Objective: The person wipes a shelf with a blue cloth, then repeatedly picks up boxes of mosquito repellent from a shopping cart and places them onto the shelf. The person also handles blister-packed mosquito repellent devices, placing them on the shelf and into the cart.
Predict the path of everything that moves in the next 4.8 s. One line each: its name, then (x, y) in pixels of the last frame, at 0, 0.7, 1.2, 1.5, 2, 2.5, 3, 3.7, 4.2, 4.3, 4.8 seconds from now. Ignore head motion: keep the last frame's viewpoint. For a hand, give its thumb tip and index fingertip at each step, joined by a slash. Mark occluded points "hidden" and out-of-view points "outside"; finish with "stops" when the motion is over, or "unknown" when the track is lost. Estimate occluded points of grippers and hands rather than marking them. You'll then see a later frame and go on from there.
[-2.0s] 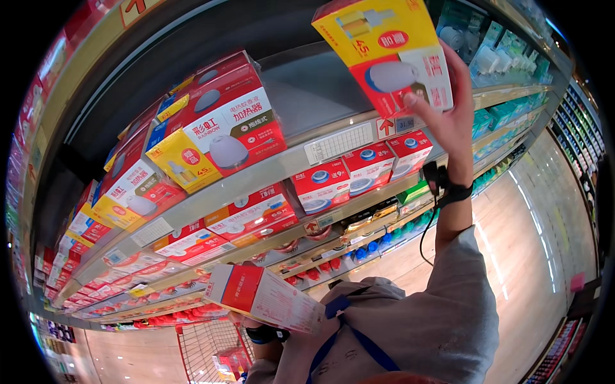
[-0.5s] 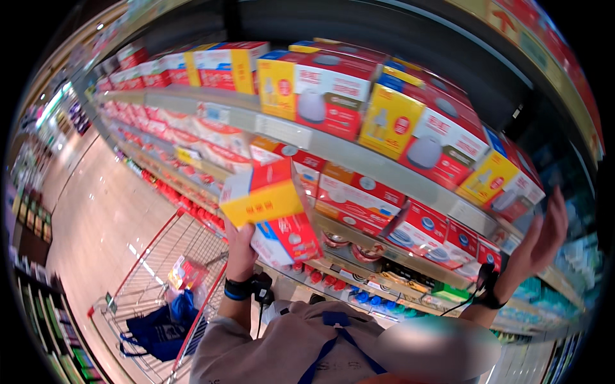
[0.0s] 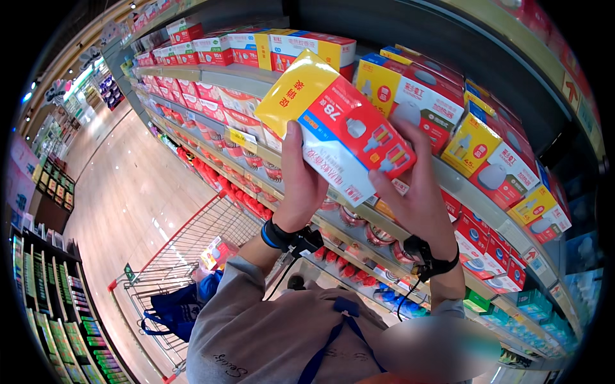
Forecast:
red, white and yellow repellent liquid box: (334, 130) (311, 49) (283, 104) (295, 48) (276, 21) (274, 13) (266, 14) (264, 12) hidden hidden hidden
left hand: (284, 122)/(316, 107) (267, 54)/(272, 33) (264, 73)/(258, 31) (244, 78)/(246, 50) (235, 43)/(233, 26) (260, 59)/(253, 43) (258, 60)/(252, 45) (260, 59)/(256, 43) (235, 216)/(239, 212) (240, 247)/(240, 244) (229, 260)/(210, 242)
right hand: (373, 177)/(391, 126) (346, 46)/(368, 19) (283, 68)/(302, 21) (315, 23)/outside (293, 25)/(330, 6) (287, 12)/(308, 12) (281, 12)/outside (283, 12)/outside (258, 220)/(255, 212) (259, 244)/(257, 238) (253, 255)/(255, 253)

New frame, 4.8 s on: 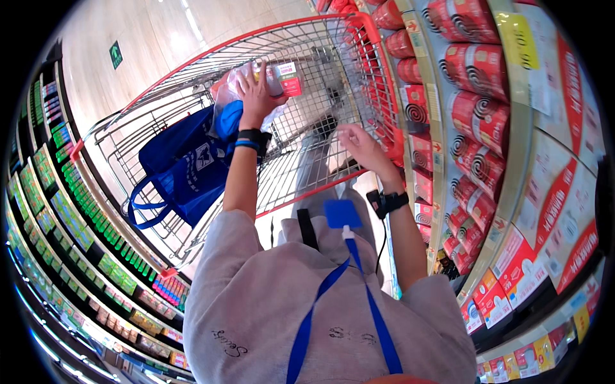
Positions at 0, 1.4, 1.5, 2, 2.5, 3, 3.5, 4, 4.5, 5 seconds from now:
red and yellow repellent heater box: (279, 81) (445, 206) (453, 242) (437, 316) (439, 335) (440, 346) outside outside (480, 374) (495, 362)
red and yellow repellent heater box: (234, 88) (291, 150) (324, 164) (459, 301) (433, 317) (442, 315) (439, 315) (438, 325) (443, 318) (443, 310)
left hand: (284, 98)/(267, 62) (273, 172)/(277, 143) (310, 186)/(313, 151) (442, 284)/(453, 254) (430, 303)/(444, 276) (429, 308)/(447, 278) (438, 307)/(458, 275) (416, 305)/(461, 306) (419, 301)/(466, 301) (420, 302)/(468, 286)
right hand: (339, 139)/(338, 128) (423, 241)/(426, 182) (432, 267)/(438, 216) (425, 320)/(433, 294) (421, 328)/(440, 303) (430, 334)/(454, 327) (450, 371)/outside (464, 374)/outside (471, 361)/outside (487, 364)/(493, 374)

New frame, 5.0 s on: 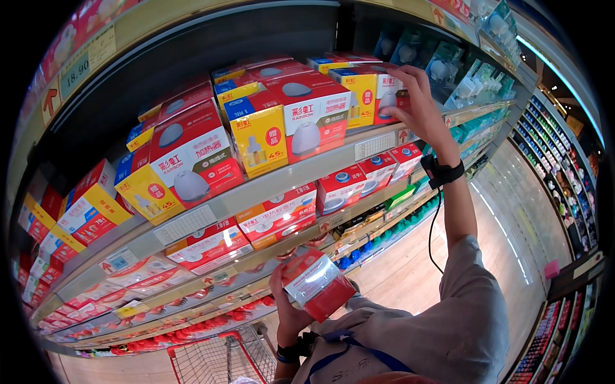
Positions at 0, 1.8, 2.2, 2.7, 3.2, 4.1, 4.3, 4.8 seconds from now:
red and yellow repellent heater box: (370, 94) (328, 64) (328, 64) (328, 64) (328, 64) hidden hidden hidden
red and yellow repellent heater box: (317, 283) (367, 97) stops
wire shopping cart with red trim: (219, 358) (219, 358) (219, 358) (219, 358) (219, 358) outside outside outside
left hand: (329, 302)/(280, 267) (357, 123)/(361, 96) (325, 118)/(333, 94) (333, 119)/(343, 93) (338, 120)/(340, 92) outside outside outside
right hand: (382, 107)/(387, 73) (410, 73)/(393, 49) (338, 44)/(327, 31) (326, 51)/(311, 52) (366, 63)/(346, 54) (319, 370)/(304, 375) outside (269, 368)/(259, 358)

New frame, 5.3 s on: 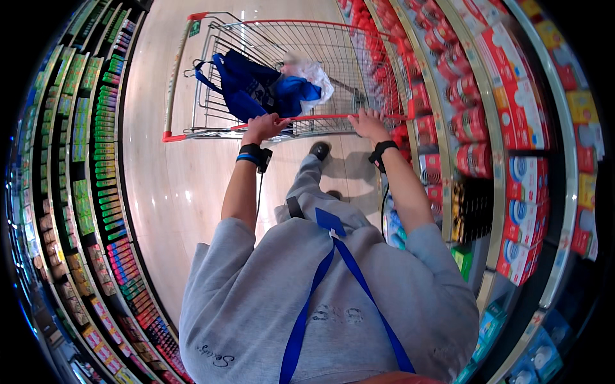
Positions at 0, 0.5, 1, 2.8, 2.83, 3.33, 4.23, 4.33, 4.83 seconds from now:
wire shopping cart with red trim: (288, 77) (298, 158) (288, 222) (316, 257) stops
blue repellent device blister pack: (548, 360) (548, 360) (548, 360) (548, 360) (548, 360) (552, 360) (403, 281) (371, 251) (303, 209)
blue repellent device blister pack: (525, 383) (525, 383) (525, 383) (525, 383) (525, 383) outside (417, 339) (412, 335) (364, 274)
left hand: (287, 121)/(277, 124) (296, 188)/(281, 191) (298, 240)/(287, 236) (501, 377)/(519, 382) (513, 377)/(531, 383) unknown
right hand: (348, 117)/(361, 112) (353, 172)/(366, 162) (355, 219)/(368, 207) (448, 376)/(458, 375) (452, 382)/(463, 382) outside (411, 346)/(427, 349) (409, 340)/(421, 345) (378, 283)/(376, 268)

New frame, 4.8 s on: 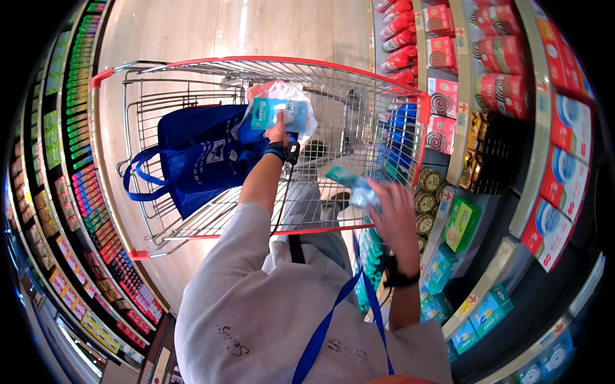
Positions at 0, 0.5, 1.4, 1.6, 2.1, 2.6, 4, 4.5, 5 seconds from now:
blue repellent device blister pack: (281, 115) (268, 111) stops
blue repellent device blister pack: (354, 189) (286, 114) hidden hidden hidden hidden (297, 103) stops
blue repellent device blister pack: hidden hidden hidden hidden hidden (525, 375) (319, 101) stops
blue repellent device blister pack: hidden hidden (531, 383) (531, 383) (536, 376) (545, 351) (338, 118) (342, 114) (345, 109)
left hand: (283, 107)/(269, 127) (263, 132)/(265, 129) (543, 358)/(556, 359) unknown
right hand: (372, 206)/(373, 181) (296, 113)/(285, 98) (482, 383)/outside outside (522, 375)/(523, 383) (540, 361)/(544, 357) (351, 100)/(348, 97) (401, 219)/(401, 205) outside

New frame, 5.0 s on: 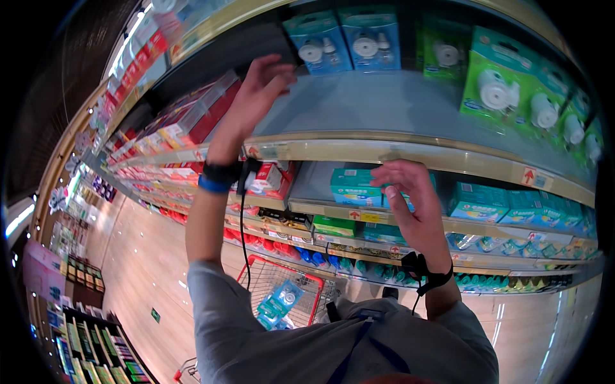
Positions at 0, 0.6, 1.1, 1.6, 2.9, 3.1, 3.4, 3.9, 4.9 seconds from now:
blue repellent device blister pack: (318, 43) (317, 43) (251, 90) (224, 268) (288, 296) (282, 296) (271, 304) (271, 304) hidden
blue repellent device blister pack: (371, 39) (371, 39) (372, 38) (389, 34) (435, 179) (333, 249) (272, 291) (282, 288) hidden
left hand: (284, 73)/(280, 59) (312, 53)/(299, 45) (232, 99)/(247, 95) (224, 276)/(223, 261) (303, 290)/(293, 290) (290, 291)/(292, 293) (290, 311)/(295, 306) (271, 349)/(275, 347) (320, 39)/(309, 33)
right hand: (387, 188)/(387, 164) (453, 198)/(462, 165) (353, 62)/(374, 29) (366, 46)/(397, 23) (393, 284)/(383, 258) (329, 287)/(315, 266) (279, 296)/(264, 289) (282, 288)/(277, 287) (438, 219)/(443, 184)

